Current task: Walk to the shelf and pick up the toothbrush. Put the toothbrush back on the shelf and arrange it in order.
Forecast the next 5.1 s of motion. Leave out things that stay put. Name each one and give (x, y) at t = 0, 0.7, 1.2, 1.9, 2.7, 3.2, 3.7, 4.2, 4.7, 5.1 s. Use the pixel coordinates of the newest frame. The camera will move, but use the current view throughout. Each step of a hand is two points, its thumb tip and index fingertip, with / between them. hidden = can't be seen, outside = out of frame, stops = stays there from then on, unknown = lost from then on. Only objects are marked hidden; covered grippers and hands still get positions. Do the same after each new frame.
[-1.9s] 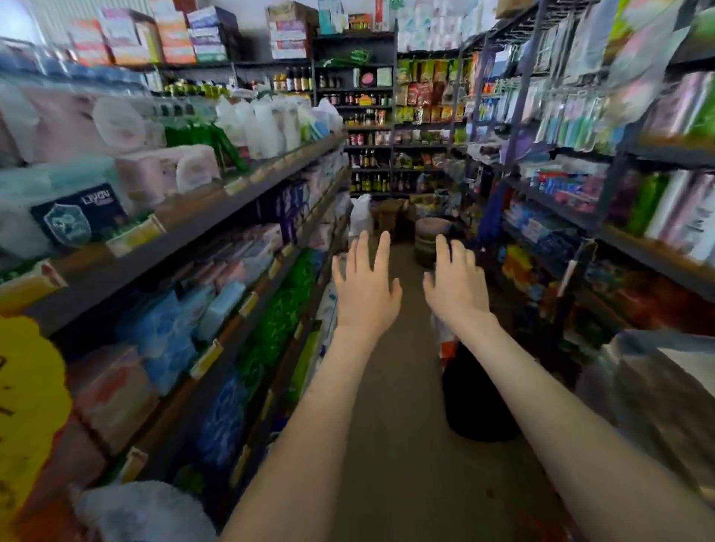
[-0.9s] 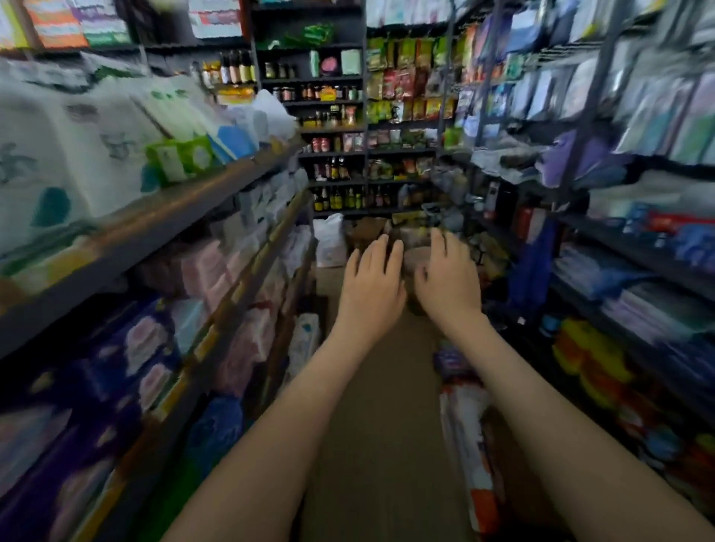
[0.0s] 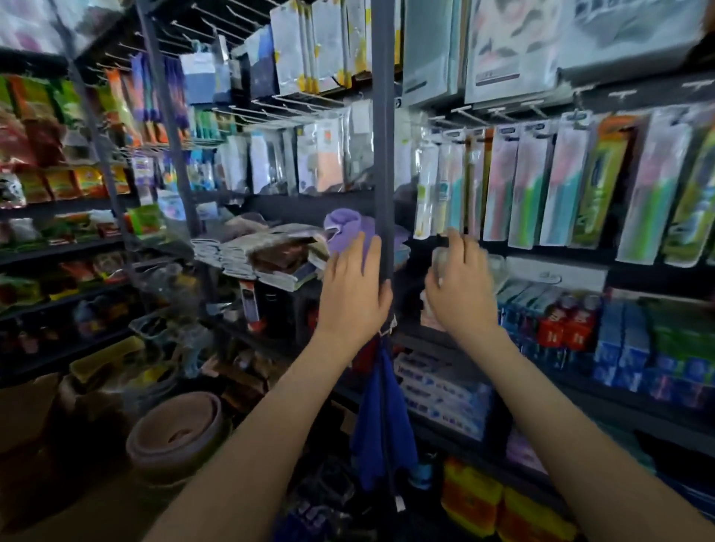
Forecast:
cream toothbrush in clear sleeve: (441, 190) (441, 190) (441, 190) (448, 172) (355, 178) (350, 193) (352, 202) (357, 221) (398, 269) (465, 331)
toothbrush in white case with green label: (426, 190) (426, 190) (426, 190) (426, 190) (426, 190) (428, 178) (416, 179) (393, 196) (415, 255) (484, 314)
left hand: (383, 284)/(371, 242) (392, 212)/(391, 179) (410, 207)/(420, 188) (407, 202)/(415, 180) (357, 167)/(359, 170) (355, 181)/(360, 182) (358, 186)/(364, 187) (364, 204)/(368, 209) (411, 255)/(413, 257) (480, 309)/(483, 315)
right hand: (435, 269)/(450, 231) (426, 227)/(448, 202) (435, 202)/(462, 190) (445, 198)/(453, 192) (410, 189)/(420, 184) (414, 200)/(439, 192) (406, 203)/(421, 199) (379, 207)/(393, 201) (399, 261)/(410, 251) (470, 310)/(492, 307)

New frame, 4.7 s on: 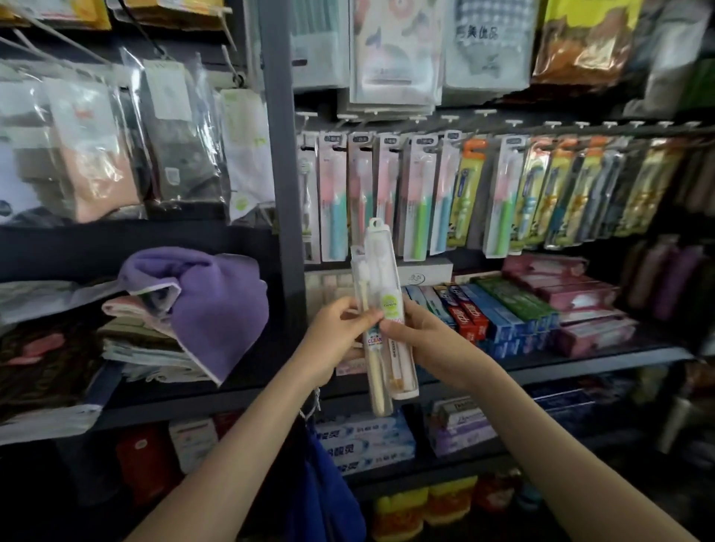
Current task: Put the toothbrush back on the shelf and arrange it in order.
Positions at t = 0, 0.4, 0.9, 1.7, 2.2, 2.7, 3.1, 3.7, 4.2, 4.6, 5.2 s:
cream toothbrush in clear sleeve: (371, 333) (445, 374) (469, 327) (462, 319) (462, 319) (462, 319) (462, 319) (462, 319) hidden hidden hidden
toothbrush in white case with green label: (390, 307) (453, 347) (503, 304) (497, 307) stops
blue child's toothbrush in yellow pack: (530, 196) (530, 196) (530, 196) (530, 196) (534, 187) (537, 181) (550, 186) (568, 186) (394, 218) (238, 223) (229, 225)
left hand: (383, 309)/(381, 309) (452, 343)/(449, 347) (472, 298)/(456, 304) (459, 261)/(448, 264) (463, 238)/(457, 213) (491, 221)/(482, 196) (504, 225)/(495, 201) (503, 230)/(494, 207) (388, 224)/(389, 230) (232, 213)/(238, 204) (226, 210)/(229, 210)
right hand: (379, 324)/(368, 302) (452, 350)/(450, 335) (506, 310)/(503, 297) (484, 268)/(483, 263) (527, 204)/(547, 197) (530, 192)/(547, 181) (549, 208)/(562, 189) (558, 212)/(571, 192) (392, 242)/(391, 219) (308, 228)/(317, 209) (306, 221)/(312, 205)

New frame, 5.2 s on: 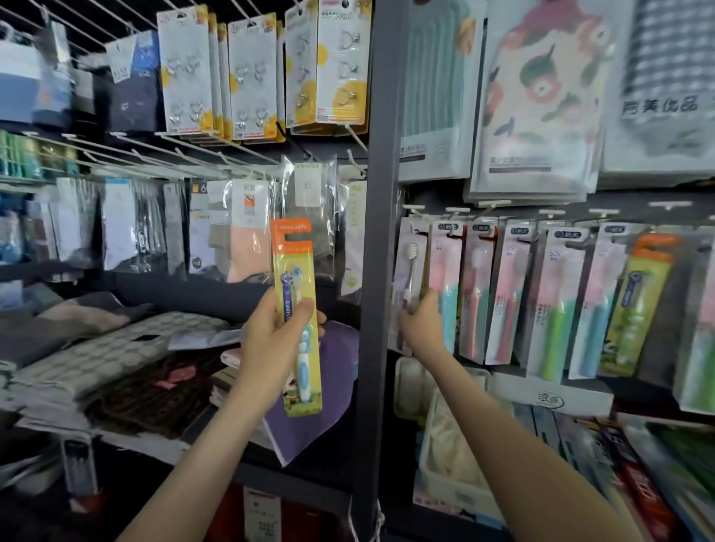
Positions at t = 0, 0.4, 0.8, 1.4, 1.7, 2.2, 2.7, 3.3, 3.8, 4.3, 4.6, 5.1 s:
blue child's toothbrush in yellow pack: (298, 318) (319, 346) (469, 464) (535, 476) (530, 434) (462, 332) (424, 280) stops
green-bristled toothbrush on white card: (409, 282) (414, 333) (560, 449) (611, 474) (623, 470) stops
teal toothbrush in pink-teal pack: (445, 285) (445, 285) (445, 285) (445, 285) (445, 285) (445, 285) (445, 285) (449, 272) (456, 278) (493, 366) (561, 448) (605, 458)
left hand: (309, 298)/(312, 298) (334, 324)/(339, 323) (473, 433)/(476, 443) (524, 432)/(526, 437) (514, 390)/(518, 394) (396, 291)/(392, 249) (390, 282)/(395, 246) (389, 284)/(397, 257) (389, 284)/(396, 260) (407, 341)/(416, 299) (406, 348)/(412, 323) (397, 311)/(396, 269)
right hand: (405, 308)/(416, 291) (416, 323)/(407, 290) (568, 428)/(547, 413) (598, 451)/(615, 431) (524, 422)/(508, 408) (464, 350)/(464, 344) (419, 304)/(423, 308) (432, 307)/(461, 286) (465, 319)/(469, 280) (515, 410)/(515, 369) (561, 463)/(557, 434) (479, 374)/(488, 364)

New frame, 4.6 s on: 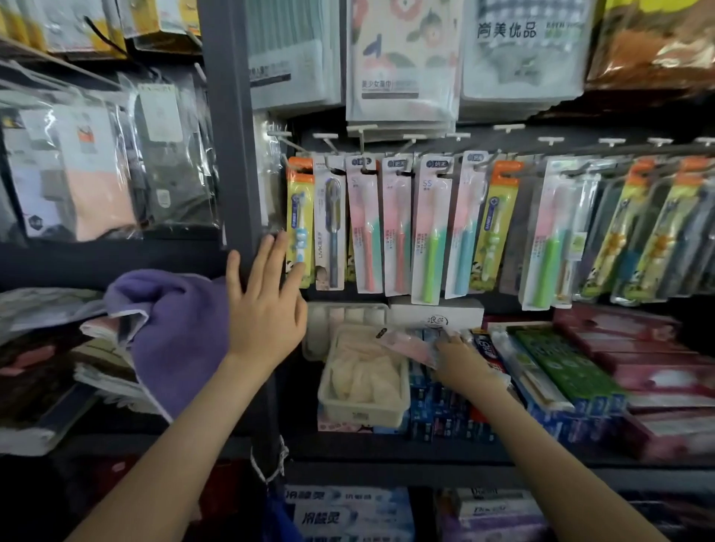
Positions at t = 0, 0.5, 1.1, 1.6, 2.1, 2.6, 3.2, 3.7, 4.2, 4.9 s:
teal toothbrush in pink-teal pack: (433, 355) (470, 358) stops
gray toothbrush on white card: (331, 224) (331, 224) (318, 206) (320, 213) (328, 241) (374, 353) (385, 357) stops
pink toothbrush in pink-teal pack: (364, 226) (364, 226) (364, 226) (341, 288) (402, 332) (402, 332) (402, 332) (402, 332) (402, 332) hidden
pink toothbrush in pink-teal pack: hidden hidden hidden (363, 195) (363, 195) (363, 195) (362, 208) (370, 202) (369, 221) (415, 359)
left hand: (288, 287)/(294, 262) (272, 249)/(264, 203) (268, 256)/(269, 215) (270, 258)/(271, 224) (270, 256)/(269, 224) (269, 256)/(271, 224) (266, 258)/(272, 222) (265, 258)/(272, 226) (266, 260)/(271, 228) (373, 308)/(379, 276)
right hand: (439, 369)/(437, 347) (367, 305)/(376, 295) (331, 245)/(349, 221) (333, 235)/(345, 192) (355, 265)/(343, 225) (391, 350)/(381, 336) (343, 242)/(375, 218) (358, 226)/(389, 191) (363, 239)/(375, 189) (391, 332)/(402, 314)

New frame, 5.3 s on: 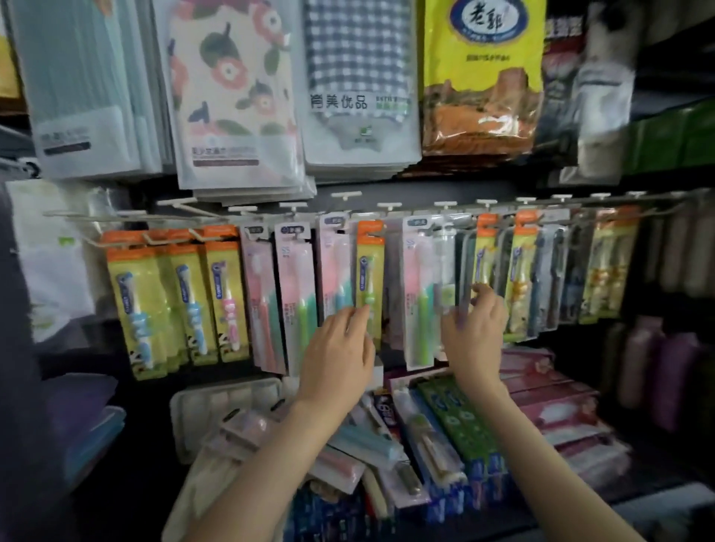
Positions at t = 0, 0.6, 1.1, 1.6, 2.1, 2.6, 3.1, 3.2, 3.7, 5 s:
orange child's toothbrush in yellow pack: (521, 275) (521, 265) (488, 301) (403, 327) (397, 332) (157, 345) outside outside (72, 363) (156, 301)
orange child's toothbrush in yellow pack: (483, 257) (483, 257) (483, 257) (484, 273) (507, 275) (296, 319) (185, 290) (189, 289) (118, 276) hidden
left hand: (362, 346)/(366, 315) (413, 327)/(421, 290) (494, 305)/(487, 310) (392, 309)/(396, 319) (386, 311)/(384, 310) (164, 323)/(170, 338) outside outside (72, 341)/(76, 355) (66, 354)/(52, 304)
right hand: (450, 310)/(466, 292) (510, 296)/(523, 283) (494, 335)/(490, 301) (469, 294)/(488, 279) (501, 305)/(519, 283) (310, 364)/(329, 317) (184, 309)/(220, 280) (186, 304)/(223, 285) (31, 366)/(75, 332) (352, 305)/(377, 279)

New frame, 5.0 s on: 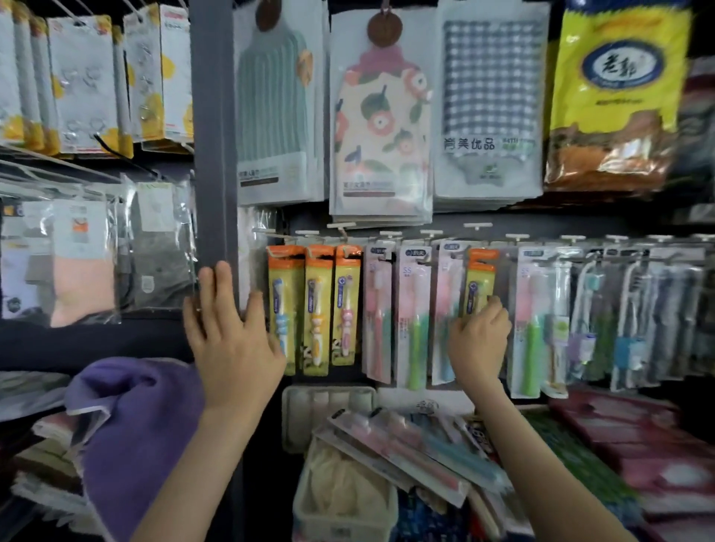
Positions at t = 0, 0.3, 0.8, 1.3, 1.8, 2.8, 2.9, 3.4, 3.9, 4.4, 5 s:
green child's toothbrush in yellow pack: (478, 291) (476, 295) (495, 313) (369, 337) (322, 306) (320, 315) (320, 315) hidden hidden hidden hidden
left hand: (253, 337)/(249, 298) (371, 321)/(373, 287) (425, 339)/(429, 310) (281, 336)/(276, 295) (252, 324)/(259, 301) (496, 394)/(492, 356) (545, 395)/(540, 357) (702, 372)/(687, 334) outside outside outside
right hand: (462, 325)/(487, 304) (468, 318)/(489, 303) (497, 339)/(507, 318) (386, 366)/(394, 335) (324, 314)/(337, 301) (606, 364)/(615, 338) (663, 368)/(673, 345) outside outside outside outside

